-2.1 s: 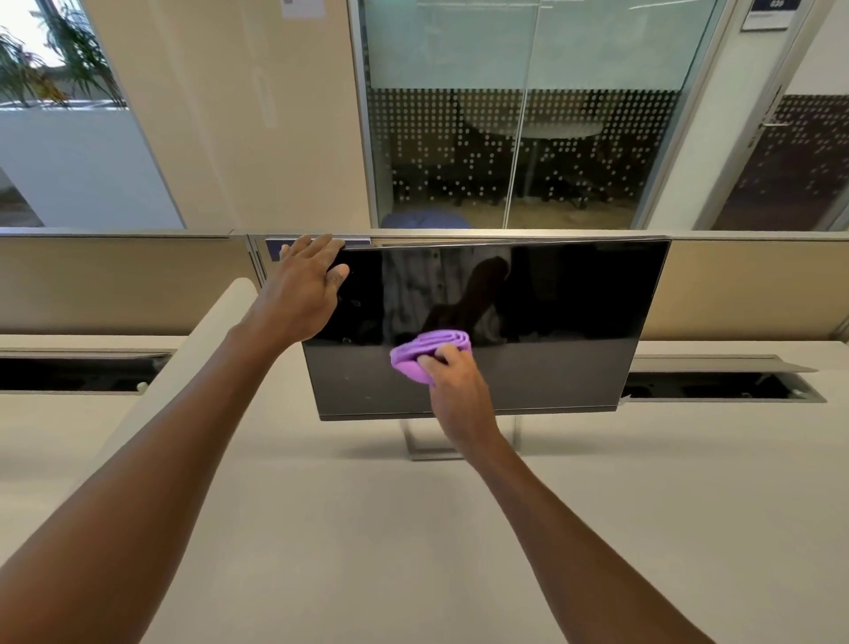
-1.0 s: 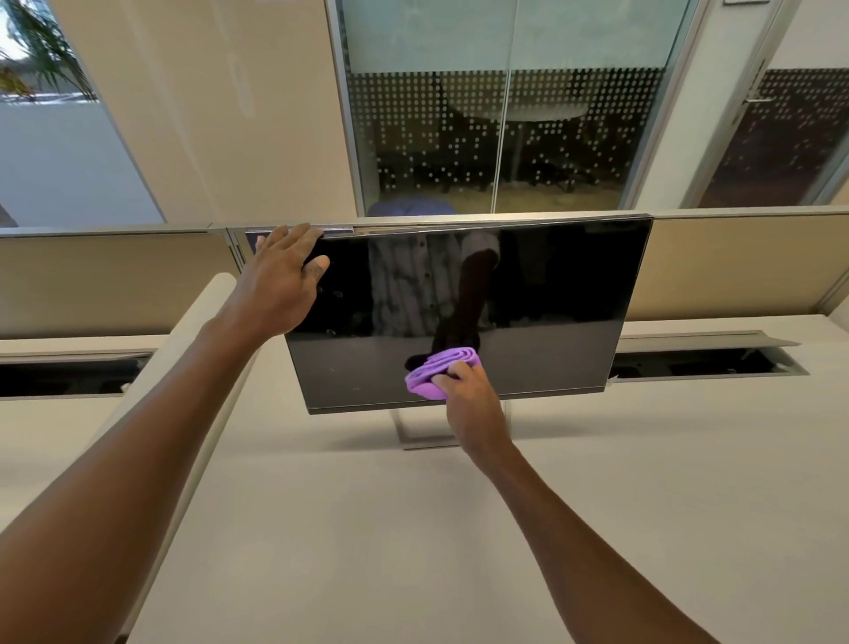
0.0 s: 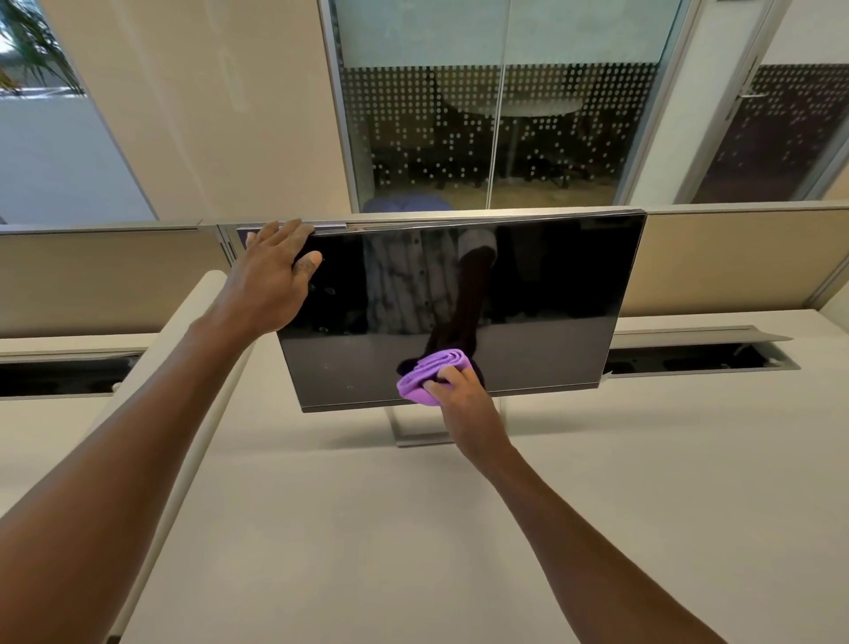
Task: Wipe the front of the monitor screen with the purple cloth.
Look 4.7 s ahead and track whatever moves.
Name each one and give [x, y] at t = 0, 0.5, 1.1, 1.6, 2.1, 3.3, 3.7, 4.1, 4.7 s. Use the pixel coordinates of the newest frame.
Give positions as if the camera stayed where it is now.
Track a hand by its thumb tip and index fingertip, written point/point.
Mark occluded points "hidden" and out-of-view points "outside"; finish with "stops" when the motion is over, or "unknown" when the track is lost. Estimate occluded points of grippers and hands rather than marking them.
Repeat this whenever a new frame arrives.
purple cloth: [431, 374] [383, 354] [368, 377] [394, 377] [433, 360] [353, 406] [466, 424] [380, 434] [389, 373]
right hand: [441, 401]/[427, 386] [389, 387]/[377, 365] [375, 411]/[365, 397] [395, 418]/[389, 393] [438, 387]/[427, 373] [357, 423]/[345, 415] [473, 419]/[468, 400] [400, 420]/[412, 406] [404, 347]/[411, 337]

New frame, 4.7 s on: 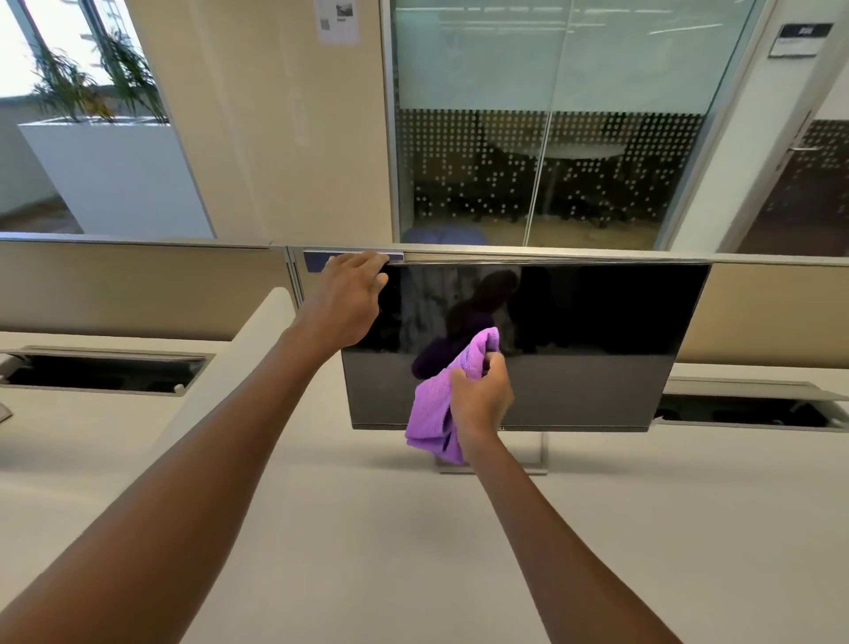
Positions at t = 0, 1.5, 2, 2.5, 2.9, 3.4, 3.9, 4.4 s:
purple cloth: [444, 397] [443, 261] [412, 268] [438, 271] [422, 314] [397, 308] [369, 307] [372, 306]
left hand: [379, 272]/[383, 257] [323, 267]/[351, 268] [328, 262]/[353, 269] [332, 262]/[335, 254] [330, 261]/[337, 257] [311, 238]/[333, 258] [299, 223]/[338, 260] [298, 202]/[341, 262]
right hand: [461, 373]/[468, 364] [411, 255]/[391, 261] [364, 252]/[354, 260] [437, 304]/[432, 275] [415, 346]/[411, 317] [392, 344]/[381, 314] [361, 338]/[348, 316] [357, 332]/[349, 324]

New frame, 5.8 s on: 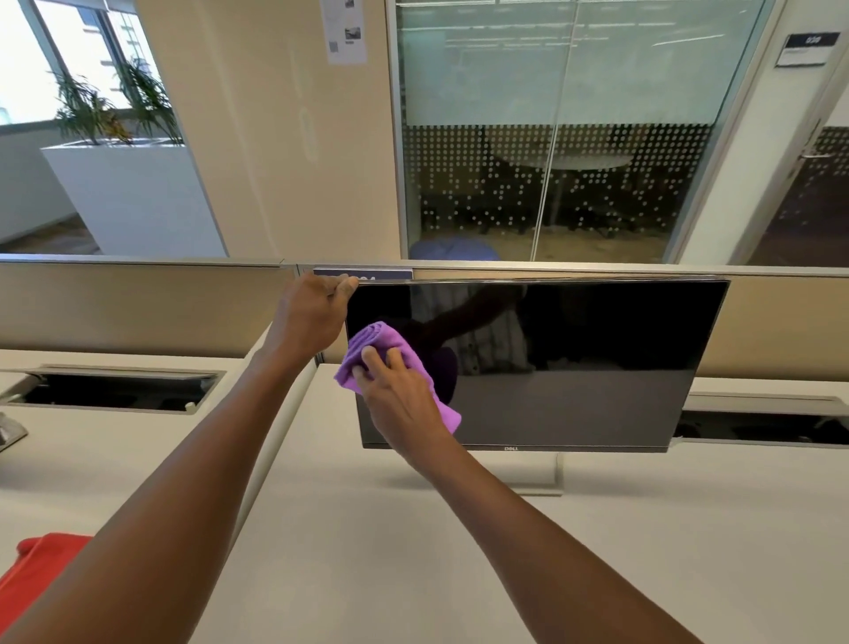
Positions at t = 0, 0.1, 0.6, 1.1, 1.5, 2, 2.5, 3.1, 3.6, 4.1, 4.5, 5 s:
purple cloth: [386, 357] [394, 378] [405, 366] [404, 348] [408, 377] [403, 403] [428, 411] [449, 391] [436, 420] [403, 442] [393, 437] [490, 441]
left hand: [352, 275]/[332, 311] [352, 276]/[338, 316] [354, 277]/[346, 290] [355, 282]/[348, 276] [352, 284]/[345, 275] [354, 285]/[345, 274] [355, 287]/[345, 275] [354, 284]/[345, 273] [349, 285]/[344, 301] [351, 285]/[346, 295] [352, 285]/[338, 289] [352, 285]/[348, 304]
right hand: [376, 390]/[364, 367] [382, 411]/[370, 388] [398, 395]/[385, 377] [404, 378]/[388, 352] [408, 412]/[394, 384] [395, 431]/[385, 413] [425, 437]/[412, 424] [451, 419]/[435, 399] [437, 450]/[420, 428] [397, 463]/[388, 455] [384, 460]/[375, 448] [490, 479]/[479, 446]

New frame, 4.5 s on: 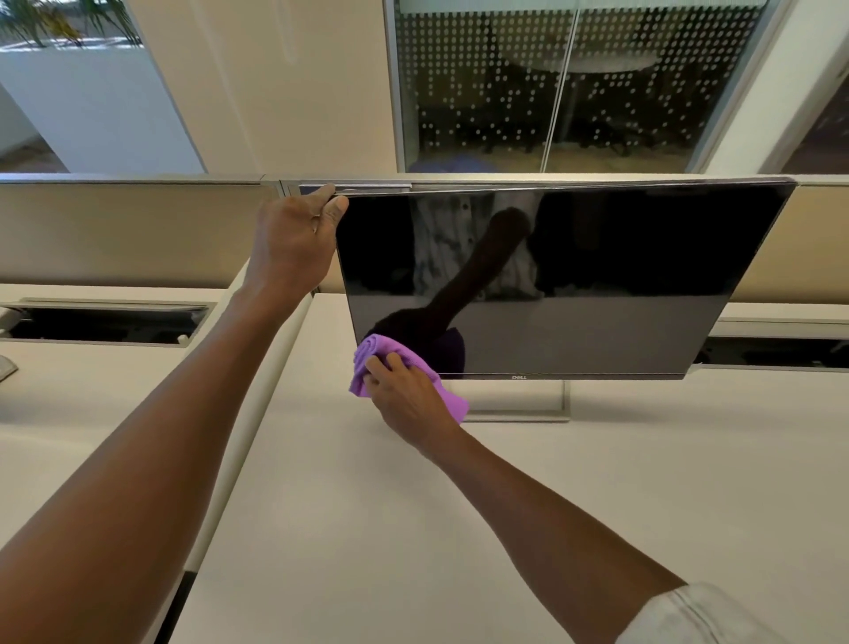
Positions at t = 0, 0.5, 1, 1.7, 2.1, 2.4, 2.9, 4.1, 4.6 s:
purple cloth: [395, 367] [497, 370] [378, 374] [497, 429] [477, 418] [426, 372] [289, 227] [322, 251] [322, 226]
left hand: [340, 193]/[325, 200] [340, 193]/[338, 218] [345, 192]/[333, 181] [352, 201]/[344, 192] [408, 336]/[392, 363] [449, 349]/[462, 383] [292, 222]/[285, 224] [326, 244]/[335, 259] [326, 220]/[336, 226]
right hand: [386, 391]/[377, 378] [497, 407]/[486, 375] [384, 413]/[375, 399] [508, 401]/[503, 379] [492, 400]/[474, 384] [435, 397]/[422, 399] [504, 227]/[509, 180] [497, 219]/[516, 173] [501, 223]/[518, 177]

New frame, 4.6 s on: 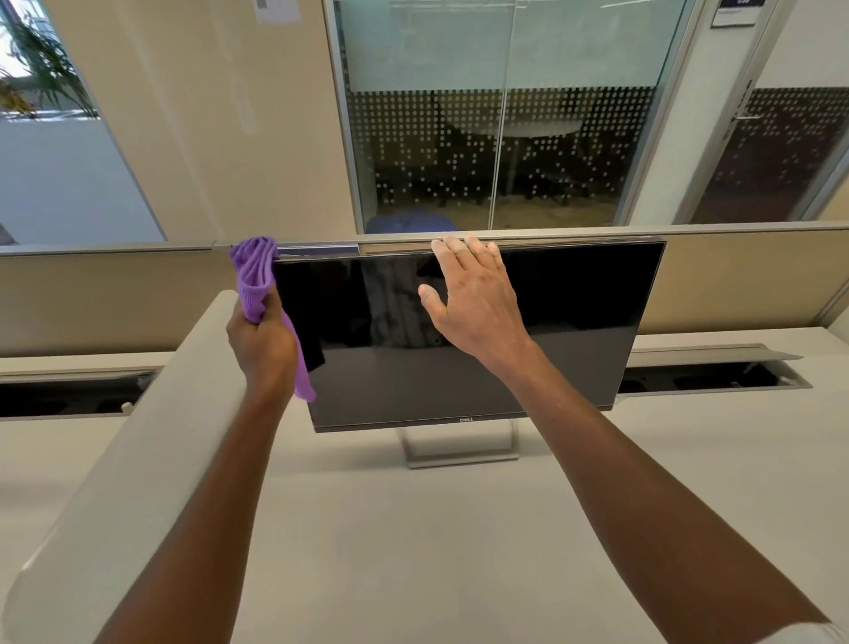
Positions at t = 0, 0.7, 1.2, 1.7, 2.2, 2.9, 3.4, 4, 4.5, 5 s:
purple cloth: [263, 292] [320, 428] [412, 472] [473, 502] [555, 505] [551, 476] [552, 443] [479, 482] [463, 484] [437, 447]
left hand: [267, 286]/[277, 291] [303, 413]/[306, 423] [390, 446]/[390, 453] [419, 430]/[471, 444] [520, 383]/[543, 445] [475, 249]/[465, 245] [477, 247]/[471, 232] [470, 256]/[465, 231] stops
right hand: [426, 283]/[439, 242] [425, 283]/[438, 243] [430, 286]/[441, 238] [454, 466]/[458, 449] [540, 465]/[536, 476] [514, 470]/[507, 443] [519, 432]/[516, 425] [442, 500]/[441, 462] [433, 492]/[421, 468] [402, 490]/[399, 469]

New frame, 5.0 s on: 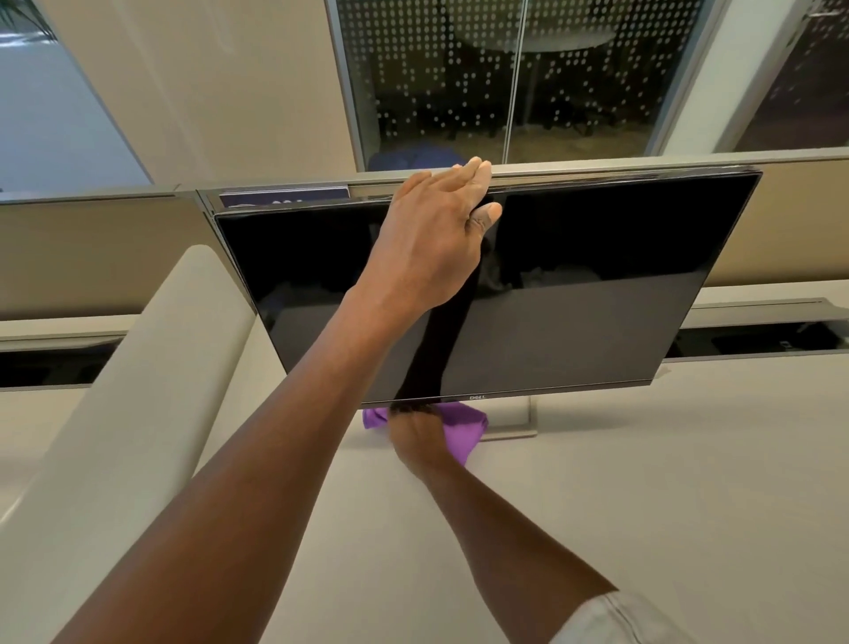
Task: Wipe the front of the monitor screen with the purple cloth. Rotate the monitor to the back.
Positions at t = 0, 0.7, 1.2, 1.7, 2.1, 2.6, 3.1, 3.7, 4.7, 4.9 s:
purple cloth: [444, 428] [562, 463] [577, 536] [656, 631] [720, 593] [720, 597] [749, 624] stops
black computer monitor: [482, 291] [482, 291] [482, 291] [482, 291] [482, 291] [482, 291] [482, 291] [467, 302] [481, 305] [492, 314]
left hand: [490, 201]/[481, 156] [496, 203]/[485, 158] [514, 351]/[492, 289] [626, 612]/[611, 591] [641, 575]/[584, 537] [576, 534]/[534, 497] [488, 400]/[442, 351] [502, 246]/[427, 173] [563, 229]/[442, 185] [550, 215]/[449, 185]
right hand: [406, 469]/[403, 447] [527, 456]/[510, 421] [573, 472]/[569, 462] [639, 568]/[632, 540] [706, 532]/[714, 493] [685, 612]/[664, 551] [712, 392]/[721, 353] [739, 193]/[724, 166] [830, 202]/[785, 185] outside/[813, 214]

